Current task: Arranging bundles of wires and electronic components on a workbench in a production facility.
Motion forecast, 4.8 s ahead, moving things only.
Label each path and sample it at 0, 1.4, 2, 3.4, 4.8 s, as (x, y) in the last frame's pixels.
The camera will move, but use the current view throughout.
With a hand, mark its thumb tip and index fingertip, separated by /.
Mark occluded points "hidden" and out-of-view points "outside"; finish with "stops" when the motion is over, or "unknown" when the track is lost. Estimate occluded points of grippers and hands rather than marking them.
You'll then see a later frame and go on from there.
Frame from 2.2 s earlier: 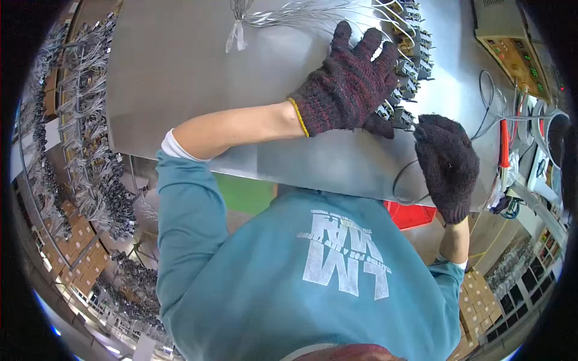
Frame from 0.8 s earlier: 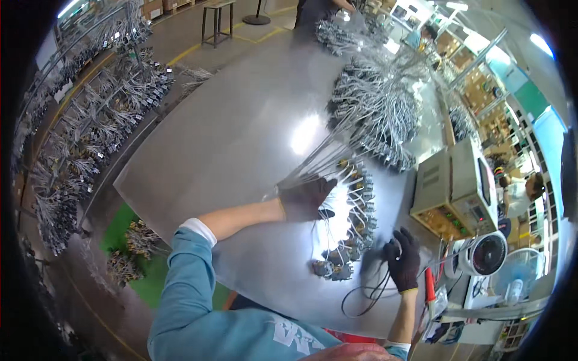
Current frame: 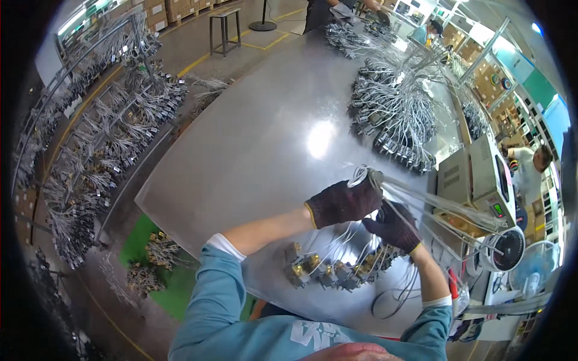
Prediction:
bundle of white wires with grey switches: (348, 248) (381, 127) (381, 127) hidden hidden
bundle of white wires with grey and brass switches: hidden hidden hidden (195, 295) (164, 244)
bundle of white wires with grey and brass switches: hidden hidden hidden (195, 295) (177, 245)
left hand: (367, 192)/(371, 186) (330, 180)/(331, 176) (330, 198)/(327, 192) (326, 256)/(329, 234) (186, 246)/(182, 255)
right hand: (366, 223)/(373, 208) (354, 171)/(364, 152) (336, 216)/(341, 199) (333, 214)/(327, 197) (156, 176)/(146, 176)

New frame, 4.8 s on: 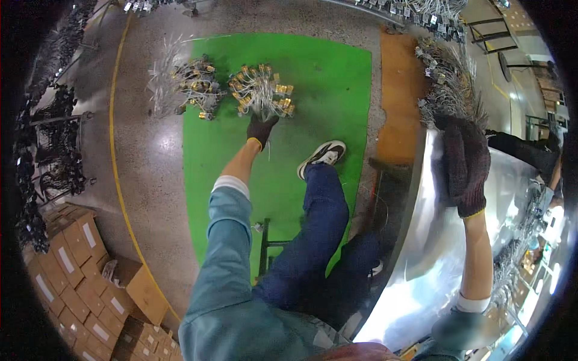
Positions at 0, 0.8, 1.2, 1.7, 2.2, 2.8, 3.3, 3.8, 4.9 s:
bundle of white wires with grey and brass switches: (260, 92) (254, 133) (251, 180) (271, 172) (263, 166) (239, 187) (211, 260) (213, 354) outside
bundle of white wires with grey and brass switches: (260, 92) (246, 131) (239, 172) (265, 163) (264, 155) (241, 164) (241, 164) (241, 164) hidden
left hand: (276, 117)/(255, 111) (249, 141)/(244, 144) (226, 188)/(222, 180) (257, 165)/(264, 159) (249, 175)/(244, 168) (224, 209)/(219, 205) (201, 257)/(203, 260) outside/(181, 354) outside
right hand: (449, 141)/(444, 118) (426, 135)/(425, 122) (427, 122)/(425, 132) (436, 113)/(431, 111) (431, 104)/(429, 106) (420, 105)/(422, 98) (434, 115)/(433, 117) (324, 279)/(345, 258) (392, 344)/(398, 341)

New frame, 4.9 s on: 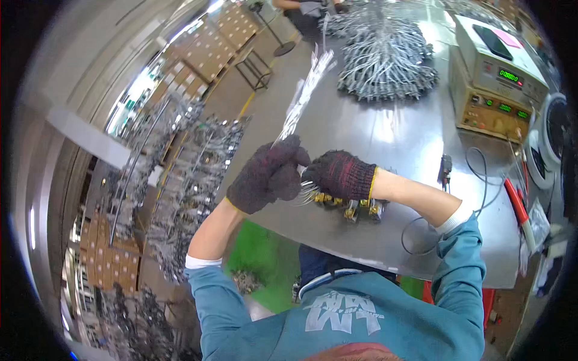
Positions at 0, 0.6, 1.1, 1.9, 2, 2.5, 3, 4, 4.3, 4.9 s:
bundle of white wires with grey and brass switches: (325, 192) (374, 143) (363, 144) (353, 144) (351, 148) (353, 154) (336, 160) (338, 155) (343, 153) (338, 152)
left hand: (283, 139)/(299, 165) (319, 153)/(325, 169) (317, 163)/(318, 167) (321, 117)/(322, 120) (319, 112)/(321, 116) (325, 114)/(327, 116) (323, 115)/(325, 120) (321, 118)/(322, 123) stops
right hand: (320, 186)/(310, 181) (342, 169)/(339, 165) (326, 166)/(329, 158) (347, 166)/(348, 148) (368, 160)/(367, 142) (370, 174)/(374, 153) (352, 203)/(348, 184) (334, 171)/(328, 153) (352, 182)/(348, 175) (348, 178)/(345, 163)

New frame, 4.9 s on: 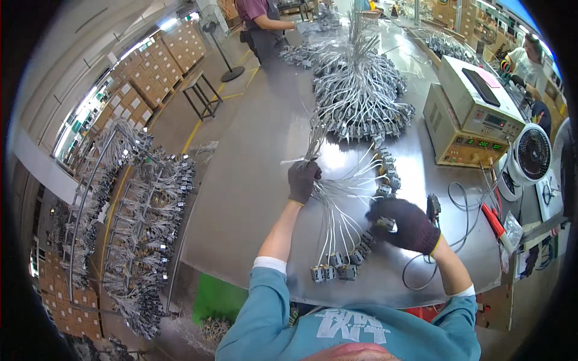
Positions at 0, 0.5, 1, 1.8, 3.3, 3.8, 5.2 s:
black test probe with cable: (433, 207) (433, 207) (433, 207) (433, 207) (435, 212) (430, 198) (419, 203)
bundle of white wires with grey and brass switches: (350, 200) (347, 211) (350, 216) (343, 220) (351, 233) (344, 229) (345, 228)
left hand: (315, 163)/(318, 165) (315, 163)/(318, 166) (322, 166)/(323, 168) (333, 210)/(343, 193) (358, 206)/(365, 201) (345, 204)/(360, 197) (346, 199)/(363, 193)
right hand: (377, 230)/(374, 216) (357, 175)/(358, 161) (381, 185)/(380, 178) (376, 183)/(373, 178) (434, 210)/(441, 197) (429, 199)/(431, 191) (415, 207)/(411, 196)

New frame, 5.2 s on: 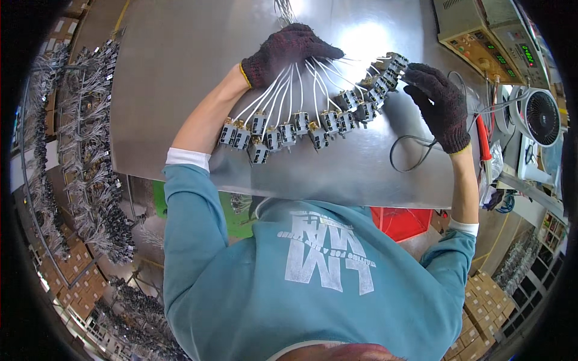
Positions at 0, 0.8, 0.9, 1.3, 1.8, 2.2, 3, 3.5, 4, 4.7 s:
black test probe with cable: (420, 88) (415, 102) (412, 100) (414, 102) (404, 102) (405, 109) (404, 105) (391, 87) (395, 105) (381, 114)
bundle of white wires with grey and brass switches: (312, 95) (314, 96) (312, 95) (316, 92) (316, 90) (321, 87) (324, 86) (326, 84) (325, 84) (321, 83)
left hand: (316, 55)/(341, 50) (313, 56)/(343, 53) (312, 55)/(344, 49) (312, 52)/(347, 46) (317, 49)/(343, 40) (315, 48)/(344, 36) (317, 43)/(343, 33) (314, 42)/(339, 31) stops
right hand: (412, 90)/(411, 75) (405, 104)/(405, 87) (403, 103)/(402, 86) (402, 103)/(404, 89) (398, 102)/(396, 89) (395, 110)/(397, 96) (397, 105)/(397, 90) (385, 89)/(384, 75) (392, 106)/(389, 94) (377, 115)/(377, 101)

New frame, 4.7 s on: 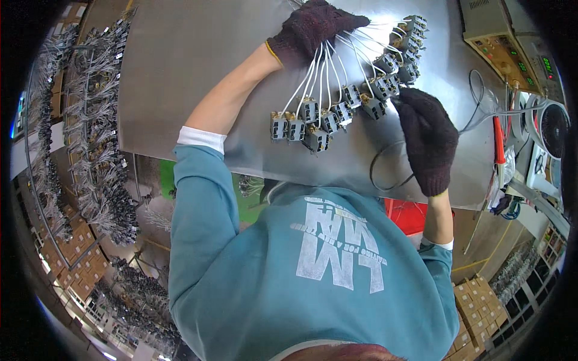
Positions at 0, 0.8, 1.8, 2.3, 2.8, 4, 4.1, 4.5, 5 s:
black test probe with cable: (406, 107) (397, 102) (405, 107) (395, 89) (387, 91) (378, 128) (379, 128) (384, 154) (383, 150)
bundle of white wires with grey and brass switches: (345, 70) (344, 69) (349, 61) stops
left hand: (340, 28)/(364, 17) (340, 26)/(362, 17) (335, 24)/(356, 8) (334, 24)/(350, 3) (334, 22)/(353, 3) (332, 20)/outside stops
right hand: (403, 108)/(405, 94) (397, 111)/(393, 95) (401, 119)/(398, 102) (393, 99)/(391, 85) (387, 103)/(381, 88) (381, 135)/(377, 121) (381, 136)/(375, 123) (386, 154)/(384, 140) (387, 151)/(383, 137)

